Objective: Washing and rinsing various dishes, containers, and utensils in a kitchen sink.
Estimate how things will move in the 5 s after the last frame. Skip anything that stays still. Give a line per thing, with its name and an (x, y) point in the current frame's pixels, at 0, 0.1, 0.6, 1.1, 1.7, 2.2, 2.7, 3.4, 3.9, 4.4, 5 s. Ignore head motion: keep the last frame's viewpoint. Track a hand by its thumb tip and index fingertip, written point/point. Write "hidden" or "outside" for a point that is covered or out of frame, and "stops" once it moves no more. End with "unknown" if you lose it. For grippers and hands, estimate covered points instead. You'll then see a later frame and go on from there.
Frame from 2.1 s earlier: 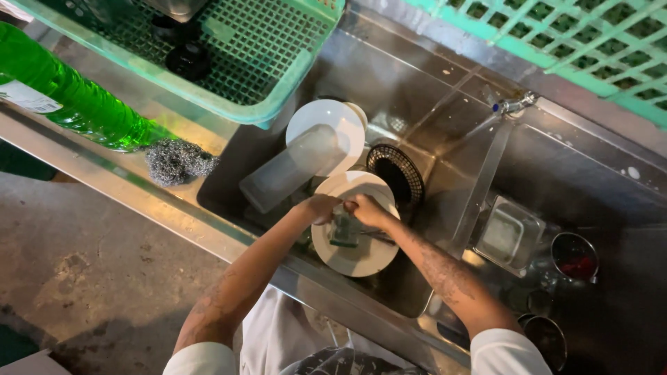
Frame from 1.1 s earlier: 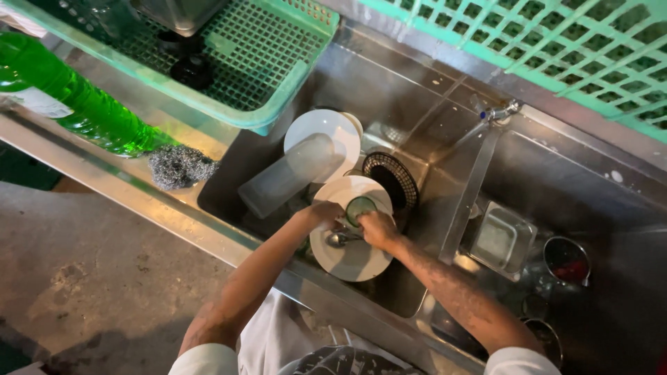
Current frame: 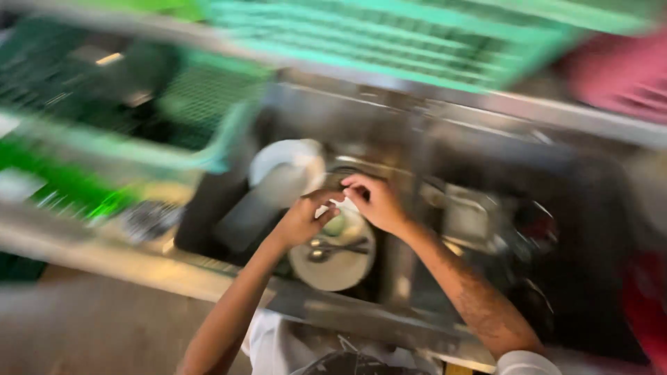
white translucent plastic tub: hidden outside outside outside outside (661, 226) (610, 214) (462, 201) (325, 218) (327, 212) (361, 220)
yellow sponge: hidden outside outside outside outside outside outside outside (322, 242) (314, 221) (536, 260)
left hand: (337, 213)/(342, 198) (379, 213)/(387, 197) (534, 275)/(558, 266) (637, 304)/(656, 293) (641, 260)/(656, 242) (619, 224)/(655, 212) (549, 235)/(566, 229) (481, 299)/(477, 273) (322, 281)/(319, 233) (307, 242)/(309, 213) (362, 235)/(385, 196)
right hand: (346, 193)/(345, 186) (402, 197)/(401, 189) (587, 300)/(595, 292) outside outside (624, 260)/(666, 239) (594, 254)/(580, 249) (471, 245)/(465, 240) (370, 247)/(359, 239) (363, 241)/(355, 231) (404, 251)/(394, 235)

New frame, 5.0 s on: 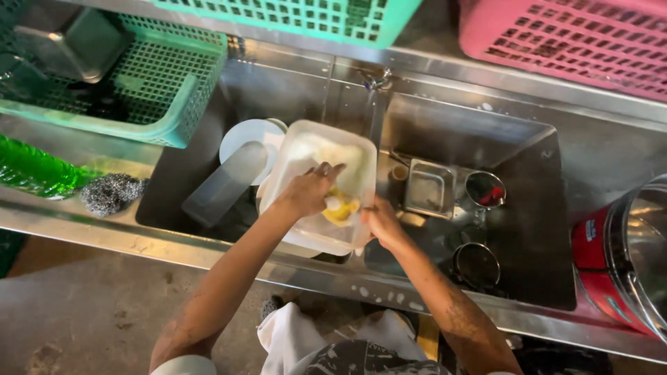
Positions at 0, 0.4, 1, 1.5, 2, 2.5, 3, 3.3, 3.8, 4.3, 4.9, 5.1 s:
white translucent plastic tub: (321, 187) (354, 194) (359, 193) (377, 195) (439, 204) (420, 231) (423, 236) (417, 241) (413, 253) stops
square steel pan: (429, 189) (429, 189) (429, 189) (429, 189) (429, 189) (429, 189) (429, 189) (429, 186) (435, 201) (454, 214) (458, 212) (474, 202)
left hand: (322, 201)/(342, 163) (338, 225)/(366, 193) (348, 219)/(370, 196) (362, 222)/(389, 207) (429, 233)/(446, 212) (403, 251)/(405, 229) (406, 250)/(407, 231) (404, 253)/(404, 237) (392, 228)/(391, 227) (399, 234)/(404, 222) (393, 234)/(406, 233) (413, 237)/(403, 236)
right hand: (364, 216)/(355, 202) (389, 218)/(394, 202) (412, 210)/(402, 212) (412, 210)/(397, 213) (471, 218)/(463, 222) (424, 225)/(426, 224) (426, 208)/(425, 198) (423, 218)/(419, 209) (432, 226)/(431, 220) (467, 217)/(463, 217) (481, 212)/(479, 222) (483, 213)/(471, 200)

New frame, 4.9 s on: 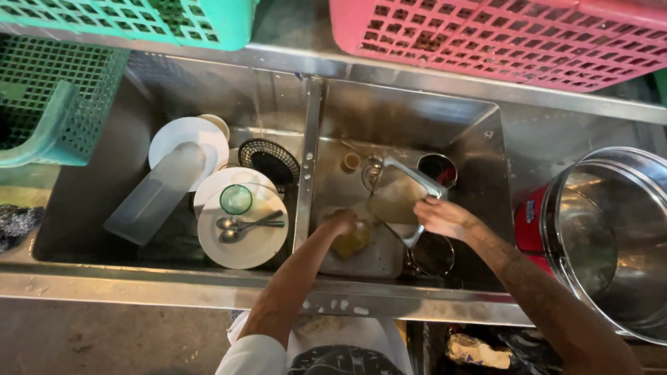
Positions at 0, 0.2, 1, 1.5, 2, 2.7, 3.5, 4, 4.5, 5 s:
square steel pan: (401, 200) (416, 189) (394, 184) (299, 139) (202, 176) (265, 165) (265, 146) (270, 104) (278, 82) (275, 75)
left hand: (347, 223)/(361, 220) (367, 225)/(358, 224) (374, 215)/(378, 203) (261, 152)/(263, 151) (171, 181)/(171, 172) (232, 162)/(223, 155) (226, 142)/(217, 132) (226, 117)/(230, 108) (240, 83)/(244, 75) (235, 90)/(235, 73)
right hand: (426, 197)/(425, 207) (427, 199)/(416, 185) (359, 189)/(361, 187) (322, 180)/(310, 169) (221, 230)/(228, 210) (301, 202)/(298, 193) (296, 159)/(306, 159) (298, 121)/(308, 114) (296, 98)/(303, 96) (287, 96)/(290, 95)

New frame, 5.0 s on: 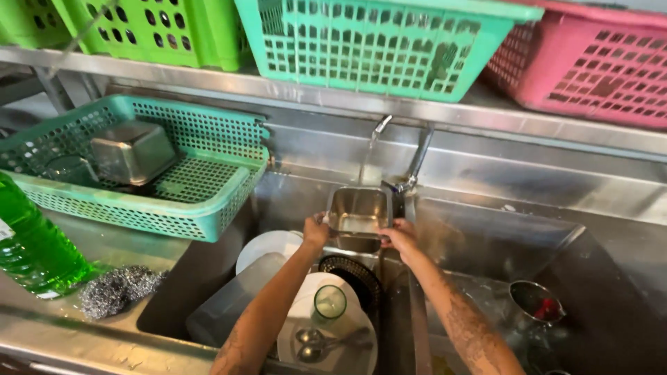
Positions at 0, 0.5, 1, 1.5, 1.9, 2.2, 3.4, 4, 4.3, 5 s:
square steel pan: (360, 216) (354, 214) (357, 218) (358, 221) (353, 214) (350, 219) (343, 214) stops
left hand: (326, 224)/(327, 213) (326, 223)/(321, 215) (328, 223)/(325, 220) (327, 234)/(325, 223) (323, 232)/(324, 224) (326, 233)/(327, 220) (317, 234)/(313, 219) stops
right hand: (376, 228)/(378, 228) (376, 231)/(381, 229) (378, 240)/(380, 232) (377, 244)/(381, 235) (374, 241)/(378, 230) (374, 239)/(378, 230) (371, 233)/(374, 224) stops

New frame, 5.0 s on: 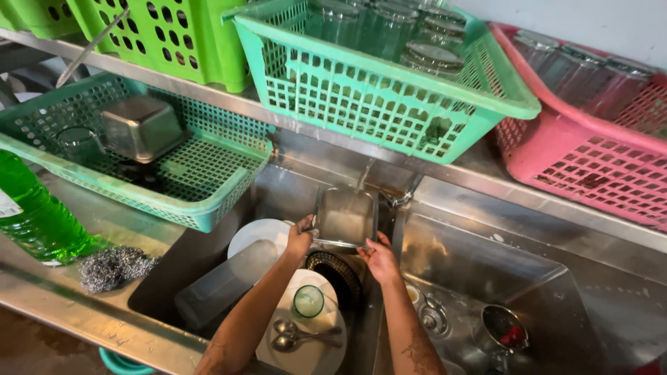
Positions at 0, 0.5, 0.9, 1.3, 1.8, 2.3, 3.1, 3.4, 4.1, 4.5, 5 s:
square steel pan: (346, 217) (348, 216) (350, 217) (349, 217) (343, 238) (294, 273) (206, 318) (199, 319) (141, 270) (125, 265) (125, 265)
steel wool scourer: (115, 269) (115, 269) (115, 269) (115, 269) (115, 269) (115, 269) (128, 278) (135, 275) outside outside hidden
left hand: (316, 232)/(318, 214) (319, 228)/(315, 213) (320, 230)/(317, 215) (319, 230)/(317, 214) (313, 255)/(310, 237) (262, 278)/(254, 262) (133, 311)/(137, 259) (133, 299)/(126, 262) (4, 312)/outside outside (22, 231)/outside
right hand: (369, 239)/(375, 231) (371, 241)/(378, 233) (372, 243)/(378, 235) (371, 243)/(376, 235) (371, 267)/(375, 255) (335, 281)/(337, 281) (260, 319)/(258, 318) (254, 320)/(251, 318) (184, 283)/(188, 282) (165, 284)/(180, 303) (149, 262)/(156, 271)

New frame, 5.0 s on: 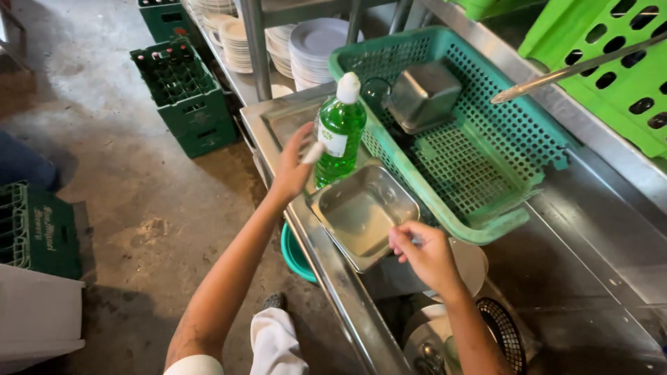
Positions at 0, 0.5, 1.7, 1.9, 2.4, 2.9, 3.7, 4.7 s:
yellow sponge: hidden hidden outside outside outside outside outside (513, 373)
green dish soap bottle: (339, 133) (344, 134) hidden hidden hidden hidden hidden (343, 149)
left hand: (322, 147)/(309, 122) (353, 153)/(334, 114) outside outside outside outside outside (489, 351)/(503, 328)
right hand: (393, 233)/(390, 241) (394, 226)/(392, 218) outside outside outside outside outside (531, 369)/(526, 352)

